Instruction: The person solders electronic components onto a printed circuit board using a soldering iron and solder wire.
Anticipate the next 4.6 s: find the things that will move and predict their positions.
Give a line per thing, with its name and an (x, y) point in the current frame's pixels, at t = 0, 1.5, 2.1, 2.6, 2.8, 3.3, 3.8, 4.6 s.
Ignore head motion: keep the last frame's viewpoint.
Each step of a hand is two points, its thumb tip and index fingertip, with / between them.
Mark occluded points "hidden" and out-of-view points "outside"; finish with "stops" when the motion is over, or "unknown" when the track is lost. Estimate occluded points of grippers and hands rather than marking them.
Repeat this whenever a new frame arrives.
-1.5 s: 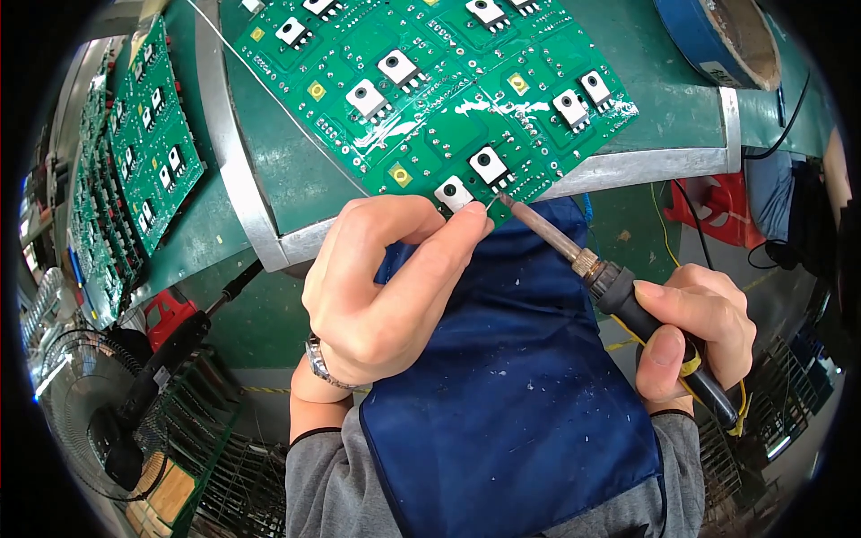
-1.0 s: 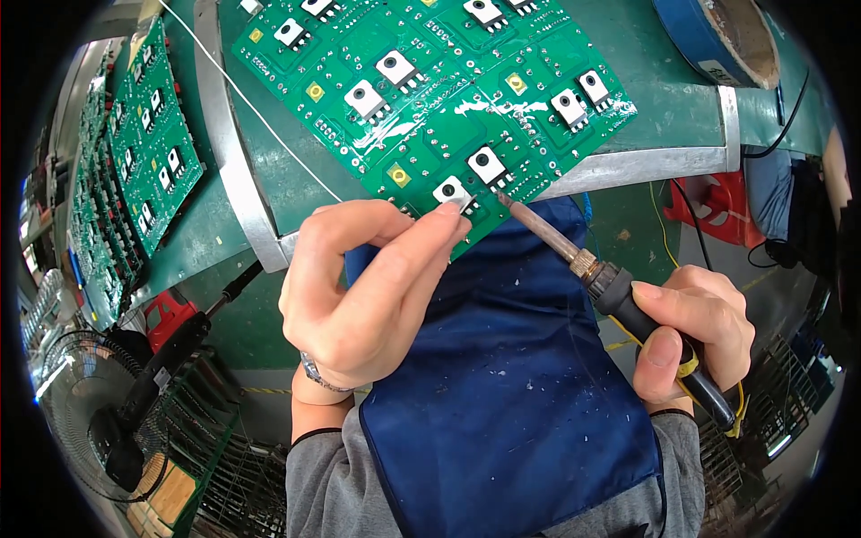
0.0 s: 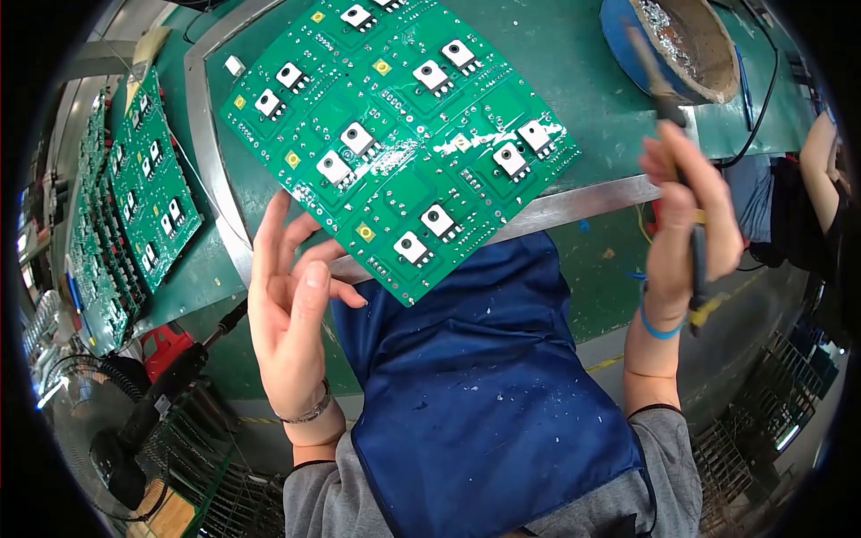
green circuit board panel: (397, 139) (391, 179) (400, 163) (403, 150) (399, 154) (391, 152) (396, 152) (411, 131)
soldering iron with black handle: (675, 145) (650, 134) (658, 137) (672, 134) (677, 137) (688, 139) (686, 141) (621, 147)
thin silver solder wire: (204, 192) hidden hidden hidden hidden hidden hidden (192, 151)
left hand: (320, 254)/(289, 195) (286, 340)/(253, 231) (262, 306)/(268, 219) (256, 281)/(265, 204) (253, 286)/(262, 208) (246, 283)/(261, 205) (290, 317)/(260, 209) (307, 256)/(289, 215)
right hand: (658, 180)/(676, 133) (555, 254)/(649, 134) (556, 251)/(654, 138) (565, 245)/(669, 134) (565, 251)/(675, 140) (567, 252)/(689, 141) (568, 244)/(675, 143) (542, 204)/(613, 145)

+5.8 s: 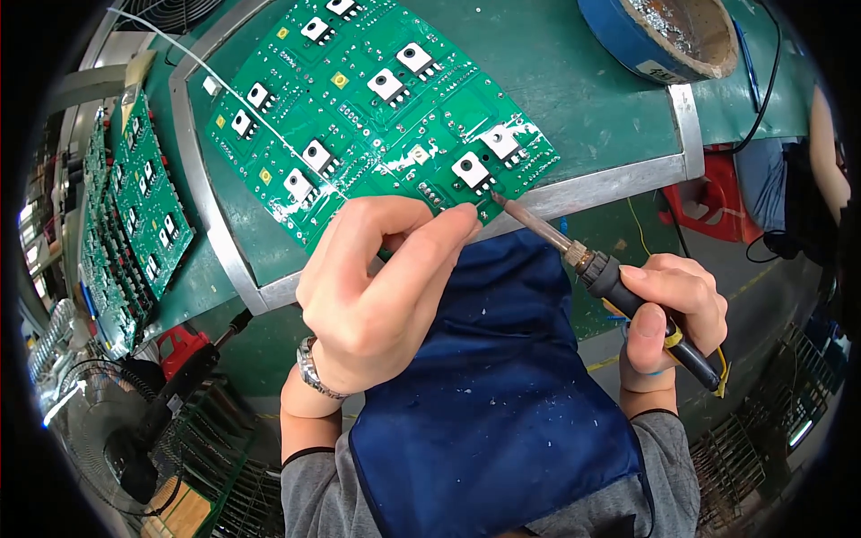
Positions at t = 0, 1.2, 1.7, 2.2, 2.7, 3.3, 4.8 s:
green circuit board panel: (363, 137) (363, 137) (363, 137) (363, 137) (363, 137) (363, 137) (327, 130)
soldering iron with black handle: (605, 280) (603, 283) (601, 282) (600, 282) (723, 135) (604, 115) (635, 87)
thin silver solder wire: (276, 134) (278, 143) (280, 135) (252, 123) (215, 149) (176, 269) (144, 115)
left hand: (449, 234)/(460, 213) (458, 227)/(469, 203) (462, 221)/(474, 198) (413, 235)/(418, 207) (418, 259)/(422, 230) (234, 254)/(232, 243) (192, 252)/(210, 189)
right hand: (628, 298)/(633, 270) (630, 301)/(631, 278) (625, 300)/(630, 277) (627, 301)/(628, 276) (760, 164)/(756, 135) (547, 214)/(596, 129) (524, 239)/(637, 92)

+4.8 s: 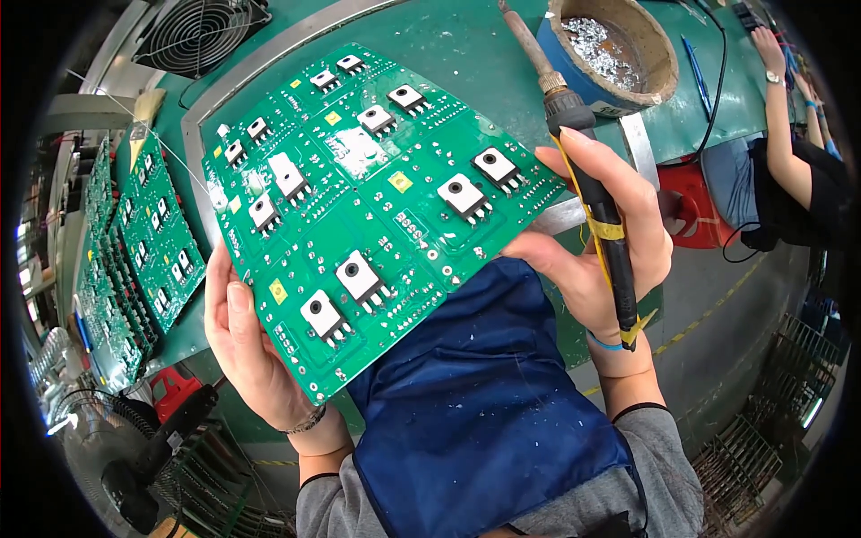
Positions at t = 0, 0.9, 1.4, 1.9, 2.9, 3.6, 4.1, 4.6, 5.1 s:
green circuit board panel: (343, 182) (351, 235) (352, 234) (348, 204) (337, 197) (324, 197) (312, 209) (304, 220) (299, 223)
soldering iron with black handle: (574, 132) (563, 167) (548, 167) (579, 172) (568, 206) (560, 231) (548, 263) (542, 284) (546, 283)
thin silver solder wire: (175, 153) (140, 157) (139, 158) (158, 162) (191, 202) (196, 216) (188, 213) (181, 210) (181, 197)
left hand: (220, 281)/(232, 227) (250, 376)/(209, 299) (260, 390)/(201, 308) (268, 313)/(236, 257) (281, 265)/(266, 215) (278, 260)/(263, 207) (277, 255)/(256, 200) (276, 254)/(250, 197) (264, 251)/(238, 194)
right hand: (500, 261)/(575, 136) (514, 281)/(573, 169) (506, 274)/(558, 168) (503, 293)/(573, 180) (478, 314)/(554, 247) (474, 346)/(541, 283) (469, 367)/(532, 339) (467, 384)/(522, 361) (463, 379)/(534, 347)

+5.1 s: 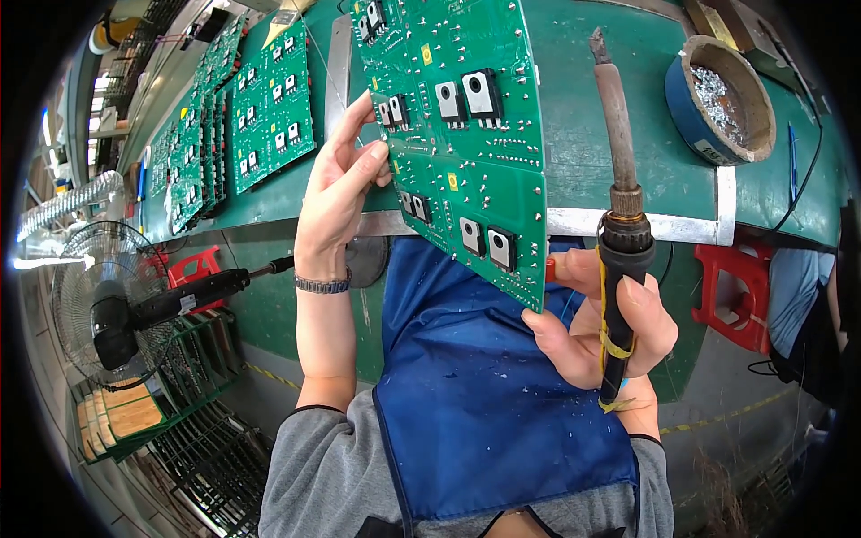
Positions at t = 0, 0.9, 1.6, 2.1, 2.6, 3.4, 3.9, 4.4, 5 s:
green circuit board panel: (433, 128) (479, 115) (481, 117) (486, 138) (493, 132) (484, 150) (528, 148) (530, 153) (505, 168)
soldering iron with black handle: (627, 249) (666, 189) (674, 190) (639, 222) (628, 215) (728, 202) (674, 187) (662, 174) (711, 188)
thin silver solder wire: (327, 71) (342, 81) (344, 88) hidden hidden hidden hidden hidden outside
left hand: (384, 144)/(376, 93) (372, 157)/(374, 111) (381, 166)/(379, 120) (367, 188)/(372, 150) (369, 196)/(381, 153) (382, 177)/(389, 155) (406, 182)/(423, 154) (421, 189)/(433, 155) (416, 183)/(421, 157)
right hand: (516, 322)/(607, 286) (602, 256)/(677, 197) (604, 265)/(683, 201) (589, 255)/(646, 204) (592, 246)/(631, 205) (705, 212)/(735, 187) (646, 213)/(675, 180) (638, 209)/(659, 169) (695, 223)/(714, 186)

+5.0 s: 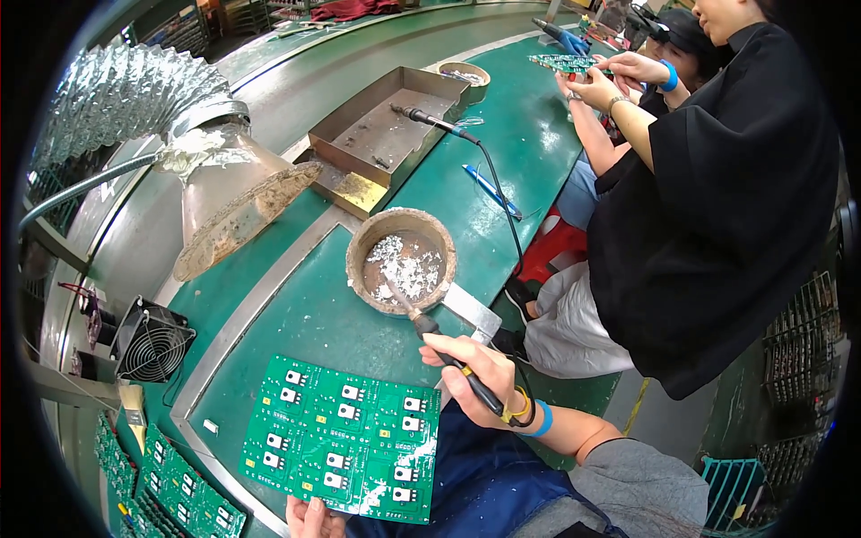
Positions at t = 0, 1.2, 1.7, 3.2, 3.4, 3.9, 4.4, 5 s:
green circuit board panel: (343, 438) (341, 456) (341, 463) (337, 461) (335, 463) (335, 454) (333, 451) (328, 450)
soldering iron with black handle: (437, 339) (423, 355) (424, 350) (419, 351) (414, 351) (421, 349) (417, 346) (414, 347)
thin silver solder wire: (101, 401) (185, 442) (184, 453) (189, 451) (190, 451) (193, 451) (210, 460) (210, 460)
left hand: (313, 494)/(299, 475) (302, 520)/(303, 485) outside/(309, 495) (325, 535)/(307, 493) (323, 534)/(304, 491) (320, 520)/(312, 484) (313, 515)/(310, 482) (307, 513)/(306, 480)
right hand: (450, 368)/(437, 337) (436, 402)/(430, 353) (445, 388)/(430, 348) (439, 390)/(424, 353) (435, 393)/(421, 355) (439, 387)/(427, 348) (435, 382)/(424, 342) (433, 379)/(421, 338)

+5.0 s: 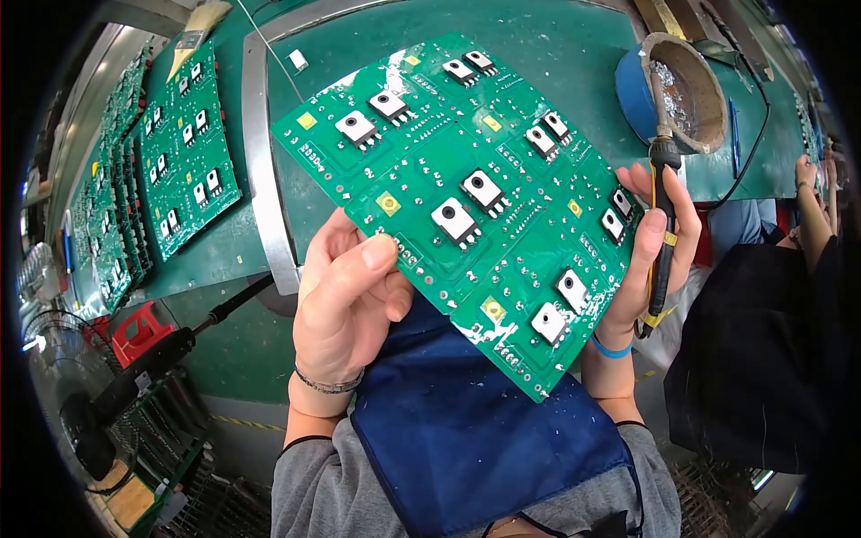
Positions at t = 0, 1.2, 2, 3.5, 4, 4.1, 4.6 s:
green circuit board panel: (482, 175) (493, 150) (490, 146) (472, 164) (472, 164) (474, 162) (466, 162)
soldering iron with black handle: (665, 168) (653, 152) (657, 150) (634, 168) (625, 166) (626, 165) (611, 167)
thin silver solder wire: (282, 66) (274, 60) (276, 56) (265, 60) (261, 84) (266, 67) hidden
left hand: (368, 239)/(398, 191) (429, 248)/(419, 160) (419, 228)/(425, 153) (381, 212)/(400, 178) (389, 230)/(385, 177) (391, 230)/(386, 174) (366, 233)/(360, 187)
right hand: (660, 213)/(669, 170) (647, 185)/(656, 150) (650, 184)/(659, 151) (614, 201)/(628, 173) (603, 198)/(617, 171) (605, 197)/(618, 171) (592, 200)/(608, 172)

